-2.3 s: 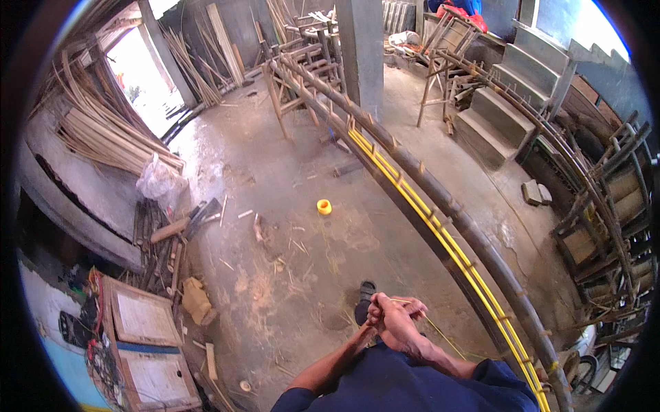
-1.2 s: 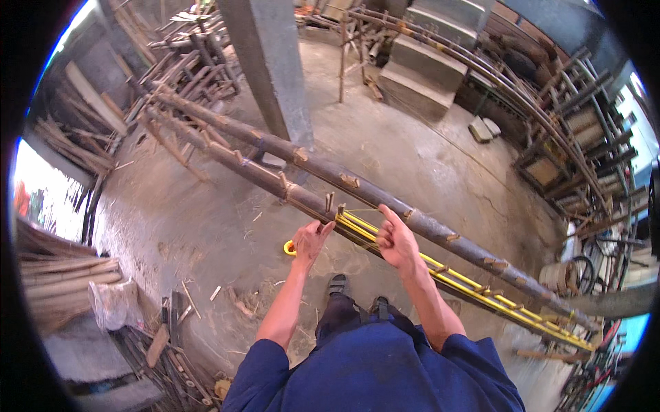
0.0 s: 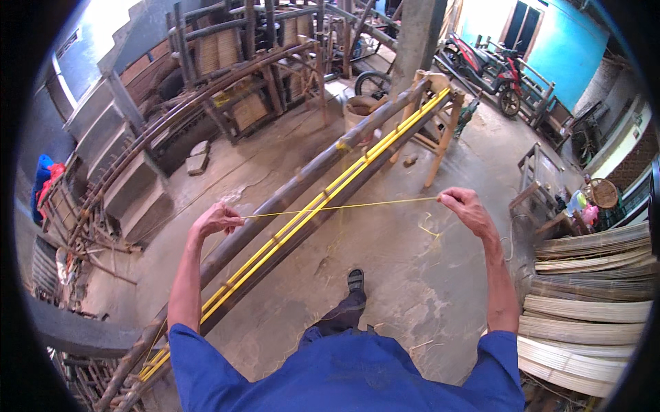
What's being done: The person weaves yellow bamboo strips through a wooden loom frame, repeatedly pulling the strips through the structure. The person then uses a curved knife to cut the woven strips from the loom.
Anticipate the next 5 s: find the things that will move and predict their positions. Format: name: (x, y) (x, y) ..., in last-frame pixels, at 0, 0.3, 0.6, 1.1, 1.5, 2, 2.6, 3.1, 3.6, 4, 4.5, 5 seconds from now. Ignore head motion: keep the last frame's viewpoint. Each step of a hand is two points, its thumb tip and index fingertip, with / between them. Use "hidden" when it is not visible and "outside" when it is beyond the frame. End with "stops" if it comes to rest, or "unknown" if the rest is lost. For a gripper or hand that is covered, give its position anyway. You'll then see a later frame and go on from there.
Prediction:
thin yellow string: (340, 207) (381, 160) (405, 130) (407, 115) (408, 187) (406, 149) (368, 170) (407, 114) (403, 142) (398, 170) (331, 285) (203, 394)
left hand: (243, 222)/(238, 227) (294, 181)/(288, 188) (333, 160)/(326, 166) (353, 156)/(349, 166) (339, 159)/(341, 169) (388, 179)/(365, 171) (343, 185)/(330, 186) (353, 170)/(350, 177) (348, 171)/(342, 177) (339, 220)/(337, 218) (321, 296)/(327, 284) (195, 391)/(200, 389)
right hand: (444, 197)/(441, 200) (458, 149)/(457, 152) (465, 113)/(465, 115) (449, 89)/(450, 89) (450, 113)/(449, 116) (396, 180)/(397, 181) (398, 149)/(395, 155) (446, 79)/(446, 80) (446, 115)/(445, 116) (381, 190)/(383, 197) (291, 335)/(299, 342) (203, 392)/(212, 397)

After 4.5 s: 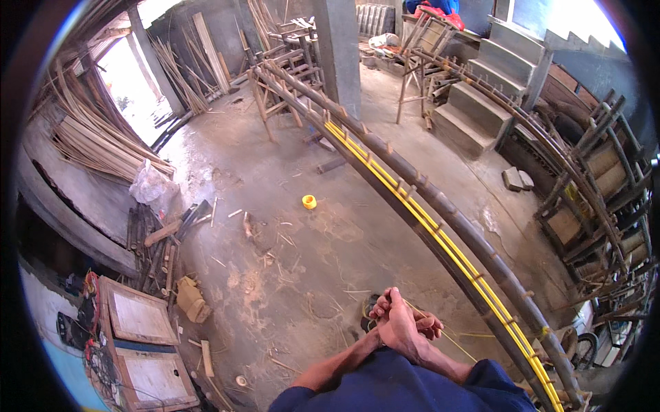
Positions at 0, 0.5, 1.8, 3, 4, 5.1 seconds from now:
thin yellow string: (438, 330) (324, 185) (374, 185) (540, 381) (546, 393) (533, 363)
left hand: (430, 319)/(438, 326) (324, 177)/(324, 181) (365, 152)/(366, 155) (525, 311)/(520, 307) (532, 335)/(525, 337) (521, 338)/(515, 330)
right hand: (394, 288)/(385, 294) (331, 187)/(325, 194) (374, 219)/(365, 220) outside outside (553, 383)/(546, 384)

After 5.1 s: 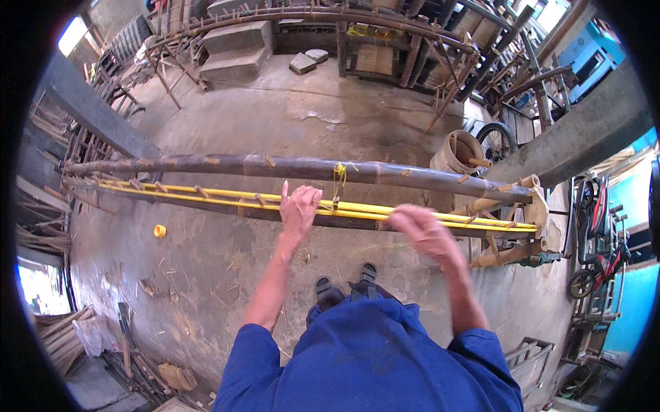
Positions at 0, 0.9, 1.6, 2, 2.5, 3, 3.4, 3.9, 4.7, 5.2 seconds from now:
thin yellow string: (356, 210) hidden (286, 235) (186, 238) (113, 215) (103, 169) (111, 169) (108, 181) (120, 191) hidden
left hand: (324, 195)/(317, 192) (342, 202)/(337, 197) (254, 234)/(263, 232) (184, 237)/(191, 236) (111, 212)/(116, 217) (105, 179)/(106, 186) (106, 183)/(103, 174) (121, 191)/(118, 173) (110, 191)/(109, 181) (132, 200)/(139, 197)
right hand: (398, 218)/(393, 224) (525, 237)/(527, 236) (238, 228)/(235, 238) (151, 242)/(150, 251) (109, 213)/(111, 221) (101, 166)/(102, 166) (119, 163)/(120, 162) (109, 182)/(109, 182) (120, 205)/(122, 200) (143, 194)/(144, 186)

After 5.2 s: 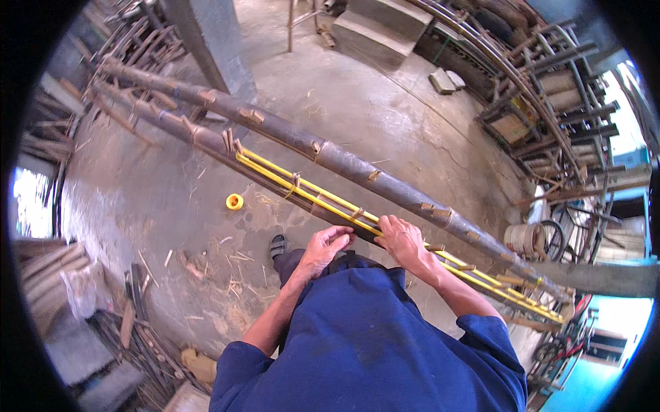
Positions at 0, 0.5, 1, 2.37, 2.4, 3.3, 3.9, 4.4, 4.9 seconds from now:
left hand: (346, 237)/(351, 232) (356, 229)/(361, 225) (361, 225)/(363, 220) (363, 227)/(366, 229) (363, 227)/(366, 229) (364, 227)/(365, 223) stops
right hand: (378, 239)/(386, 229) (379, 237)/(382, 230) (384, 226)/(385, 223) (389, 232)/(387, 227) stops

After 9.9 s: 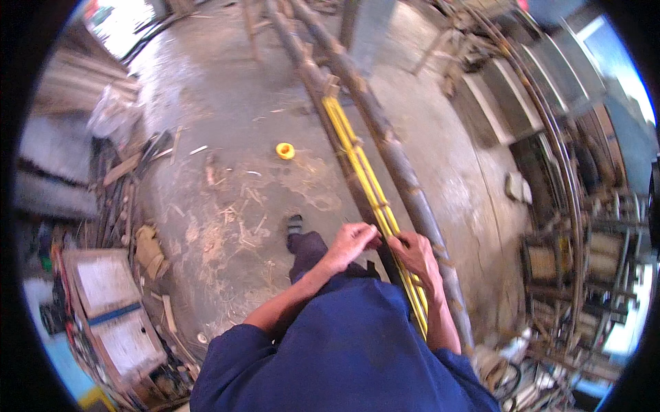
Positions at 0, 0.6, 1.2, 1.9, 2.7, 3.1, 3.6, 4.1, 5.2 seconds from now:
long knife with black handle: hidden hidden hidden (56, 279) (57, 273) (50, 285) (81, 267) (160, 277) (344, 61)
left hand: (373, 229)/(379, 236) (313, 219)/(321, 226) (162, 283)/(172, 283) (189, 313)/(195, 314) (156, 337)/(159, 336) (153, 331)/(154, 334) (134, 284)/(135, 287) (193, 257)/(198, 258) (325, 114)/(322, 112)
right hand: (395, 240)/(399, 243) (365, 186)/(371, 184) (257, 224)/(262, 222) (112, 234)/(114, 232) (67, 269)/(62, 265) (70, 291)/(62, 280) (106, 288)/(107, 274) (182, 291)/(191, 294) (342, 99)/(350, 114)

